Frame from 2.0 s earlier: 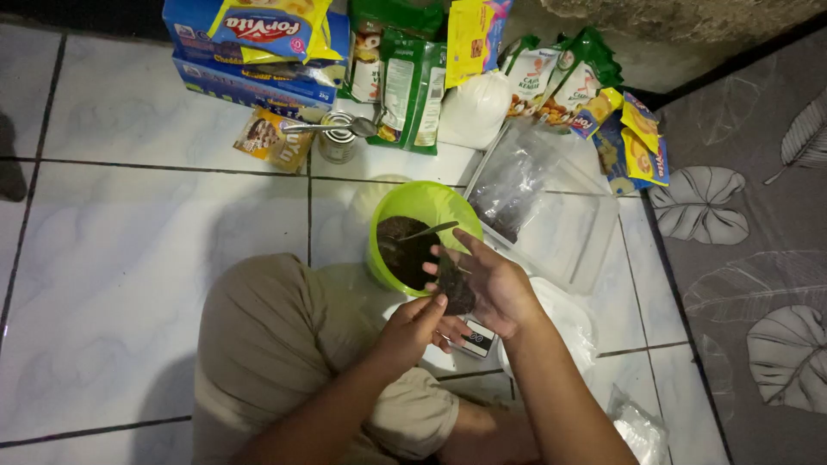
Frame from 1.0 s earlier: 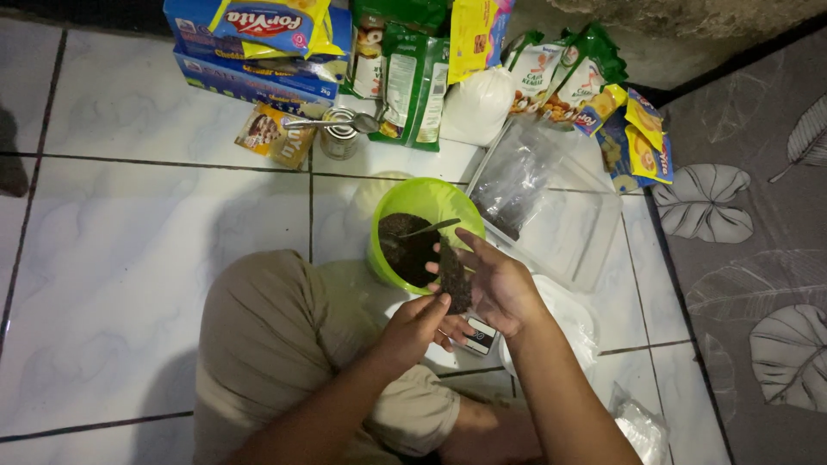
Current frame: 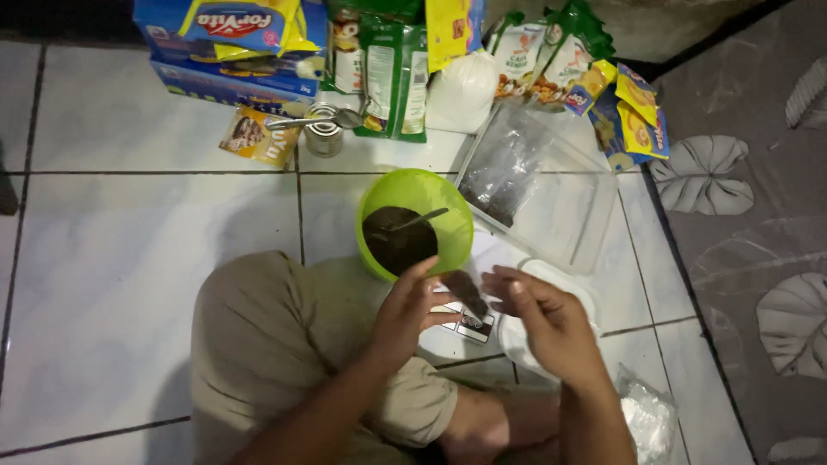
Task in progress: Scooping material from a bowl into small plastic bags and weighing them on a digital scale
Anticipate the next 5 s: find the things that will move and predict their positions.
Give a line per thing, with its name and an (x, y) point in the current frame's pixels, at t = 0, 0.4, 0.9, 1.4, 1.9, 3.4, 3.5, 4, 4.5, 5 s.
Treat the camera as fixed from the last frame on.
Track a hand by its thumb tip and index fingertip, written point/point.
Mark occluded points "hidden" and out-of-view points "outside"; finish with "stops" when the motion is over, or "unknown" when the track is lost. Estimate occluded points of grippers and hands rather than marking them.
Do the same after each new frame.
small clear plastic bag of dark granules: (467, 293) (510, 280) (482, 263) (483, 262) (483, 262) (533, 229) (527, 215) (503, 203) (498, 201) (501, 197)
left hand: (426, 283)/(435, 259) (493, 409)/(491, 398) (494, 406)/(471, 392) (495, 403)/(471, 389) (494, 404)/(470, 389) (491, 407)/(468, 391) (485, 405)/(467, 389) (465, 392)/(461, 388) stops
right hand: (514, 286)/(491, 279) (541, 273)/(528, 270) (527, 270)/(529, 264) (533, 267)/(537, 263) (533, 268)/(538, 264) (571, 210)/(561, 217) (562, 205)/(552, 202) (524, 197)/(519, 195) (504, 209)/(499, 228) (494, 204)/(487, 224)

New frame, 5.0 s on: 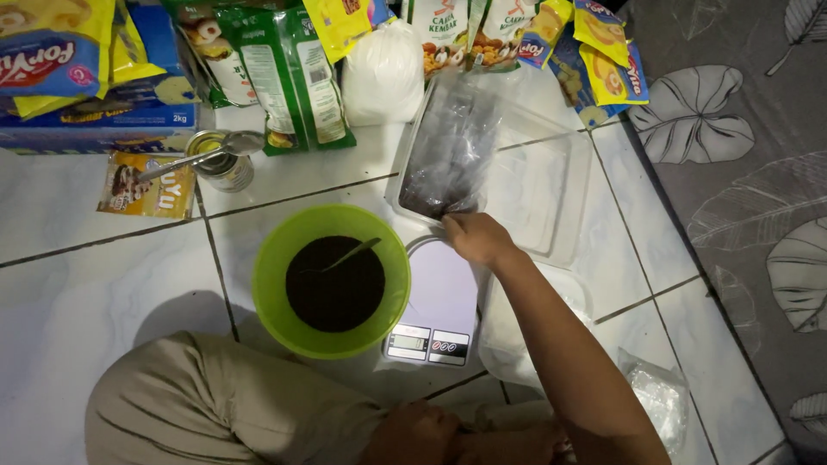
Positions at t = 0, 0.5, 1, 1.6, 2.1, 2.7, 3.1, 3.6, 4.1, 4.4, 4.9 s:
small clear plastic bag: hidden hidden hidden hidden (535, 340) (455, 413) (441, 406) (438, 393) (432, 409) (436, 397) (432, 409)
left hand: (450, 436)/(446, 429) (448, 437)/(444, 431) (473, 452)/(451, 439) outside/(451, 447) (482, 464)/(445, 446) (426, 388)/(438, 370) (429, 416)/(435, 394) (421, 405)/(421, 378) (428, 424)/(427, 386) (419, 403)/(410, 372) (431, 413)/(426, 376)
right hand: (446, 217)/(445, 237) (440, 219)/(439, 226) (450, 221)/(461, 240) (541, 328)/(549, 338) (542, 330)/(539, 326) (484, 413)/(476, 411) (457, 405)/(455, 371) (454, 390)/(457, 377) (442, 407)/(444, 406) (450, 399)/(455, 389) (446, 407)/(440, 414)

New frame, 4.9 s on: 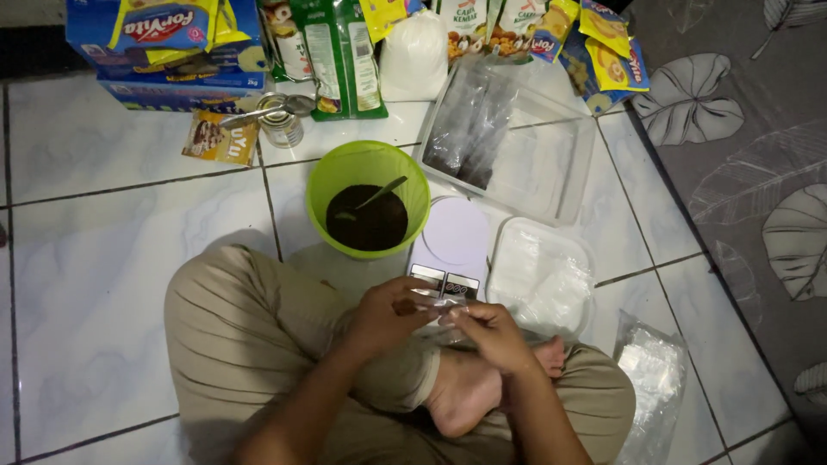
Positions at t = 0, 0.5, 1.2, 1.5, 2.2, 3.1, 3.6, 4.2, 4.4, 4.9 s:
small clear plastic bag: (439, 314) (439, 304) (452, 317) (450, 320) (352, 264) (316, 206) (318, 204) (331, 204) (335, 199) (349, 195)
metal scooping spoon: (373, 198) (373, 198) (373, 198) (373, 198) (373, 198) (384, 222) (376, 228) (383, 208) (392, 196) (399, 198)
left hand: (438, 313)/(435, 288) (431, 315)/(422, 286) (451, 314)/(451, 310) (446, 313)/(441, 315) (348, 270)/(350, 267) (293, 217)/(294, 215) (291, 218)/(296, 215) (303, 219)/(303, 215) (309, 214)/(311, 211) (332, 199)/(339, 198)
right hand: (451, 313)/(446, 320) (467, 296)/(459, 314) (456, 300)/(447, 314) (456, 301)/(452, 323) (507, 237)/(489, 224) (397, 205)/(406, 211) (373, 226)/(380, 227) (382, 201)/(385, 207) (408, 188)/(413, 196) (408, 188)/(413, 195)

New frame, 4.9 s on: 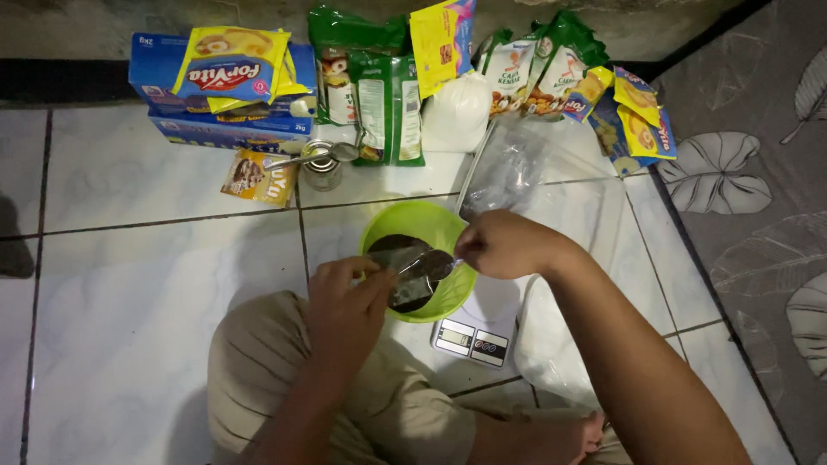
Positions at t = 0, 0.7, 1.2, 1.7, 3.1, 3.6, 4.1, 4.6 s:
small clear plastic bag: (407, 269) (390, 268) (382, 266) (386, 264) (379, 261) (380, 265) (430, 312) (495, 382)
metal scooping spoon: (447, 266) (437, 249) hidden hidden hidden (409, 254) (418, 259) (418, 259)
left hand: (390, 272)/(396, 270) (364, 270)/(369, 275) (356, 272)/(362, 275) (363, 273)/(367, 270) (374, 265)/(376, 265) (354, 271)/(355, 274) (409, 326)/(411, 326) (476, 368)/(471, 342)
right hand: (461, 261)/(462, 264) (461, 247)/(453, 263) (405, 262)/(412, 262) (413, 273)/(417, 270) (437, 267)/(440, 275) (432, 248)/(431, 253) (495, 346)/(467, 299) (518, 367)/(506, 341)

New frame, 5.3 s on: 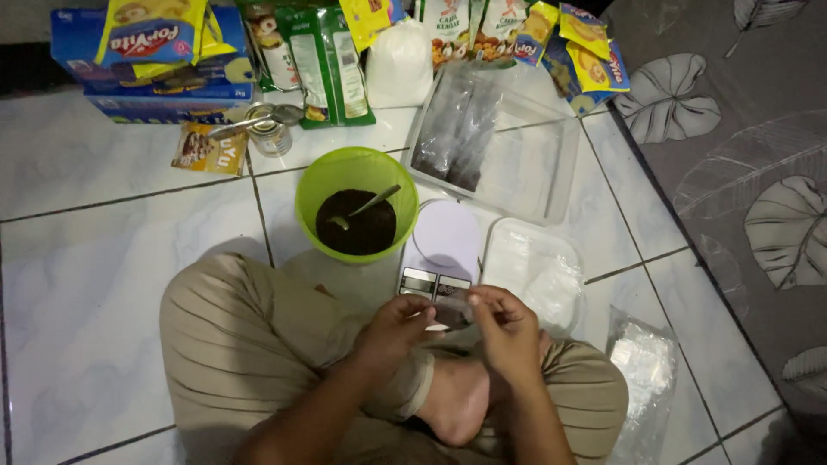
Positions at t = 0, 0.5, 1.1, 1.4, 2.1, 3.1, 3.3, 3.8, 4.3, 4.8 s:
small clear plastic bag: (450, 311) (450, 317) (455, 331) (461, 293) (456, 241) (457, 239) (456, 239) (477, 233) (427, 266) (416, 240)
left hand: (433, 312)/(433, 311) (432, 309)/(430, 310) (453, 338)/(455, 330) (414, 286)/(426, 289) (493, 407)/(489, 354) (508, 382)/(505, 349) (508, 382)/(504, 348) (500, 355)/(504, 342) (427, 277)/(427, 273) (401, 256)/(423, 268)
right hand: (474, 299)/(471, 292) (467, 312)/(471, 285) (464, 341)/(461, 309) (482, 277)/(475, 278) (492, 240)/(499, 228) (487, 235)/(495, 233) (487, 236)/(495, 233) (501, 238)/(491, 232) (444, 235)/(433, 219) (407, 200)/(389, 196)

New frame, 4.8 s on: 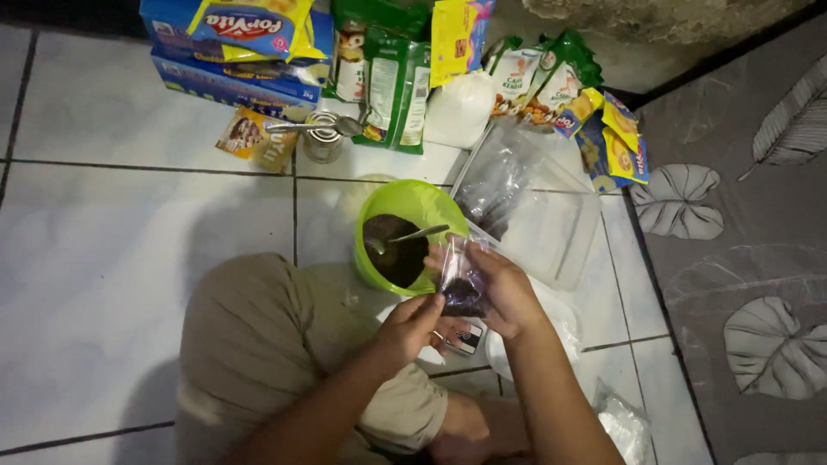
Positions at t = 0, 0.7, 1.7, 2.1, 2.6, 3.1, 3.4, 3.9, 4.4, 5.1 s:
small clear plastic bag: (463, 284) (451, 280) (449, 283) (451, 284) (450, 280) (460, 313) (469, 321) (498, 301) (471, 279) (474, 278)
left hand: (443, 295)/(457, 310) (439, 293)/(450, 306) (440, 295)/(458, 308) (441, 296)/(457, 309) (440, 301)/(456, 301) (448, 314)/(456, 301) (447, 311)/(459, 301) (492, 434)/(496, 397) (489, 429)/(491, 393) (493, 427)/(493, 393)
right hand: (469, 246)/(446, 236) (463, 241)/(442, 228) (460, 244)/(441, 234) (461, 242)/(443, 232) (475, 254)/(458, 238) (495, 328)/(496, 274) (508, 318)/(493, 314) (520, 292)/(511, 286) (510, 284)/(513, 280) (512, 282)/(517, 279)

